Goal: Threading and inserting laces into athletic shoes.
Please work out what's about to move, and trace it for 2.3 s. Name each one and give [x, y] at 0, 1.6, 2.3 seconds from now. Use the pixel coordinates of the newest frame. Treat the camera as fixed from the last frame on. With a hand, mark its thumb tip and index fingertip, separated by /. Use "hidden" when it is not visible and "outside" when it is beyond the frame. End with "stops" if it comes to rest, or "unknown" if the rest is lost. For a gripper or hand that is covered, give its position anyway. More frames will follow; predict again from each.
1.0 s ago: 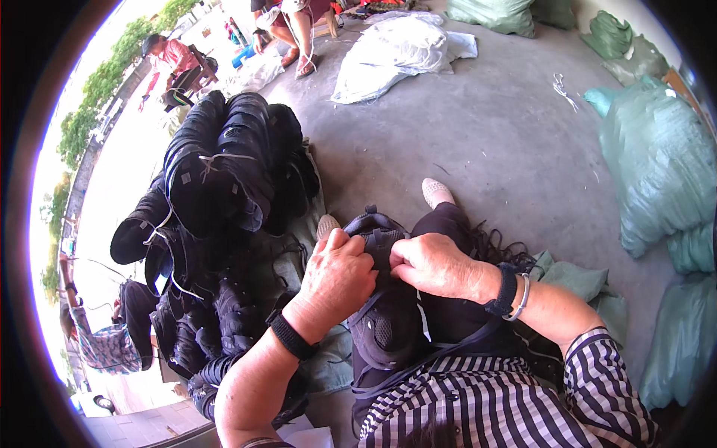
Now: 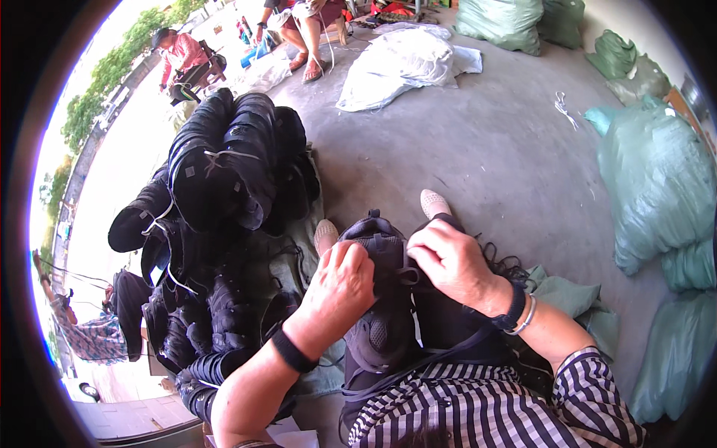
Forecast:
dark flat shoelace: [403, 274] [388, 277] [392, 275]
left hand: [364, 282]/[364, 273] [247, 268]/[264, 253] [359, 328]/[357, 302]
right hand: [417, 250]/[416, 247] [446, 261]/[460, 282] [496, 228]/[486, 232]

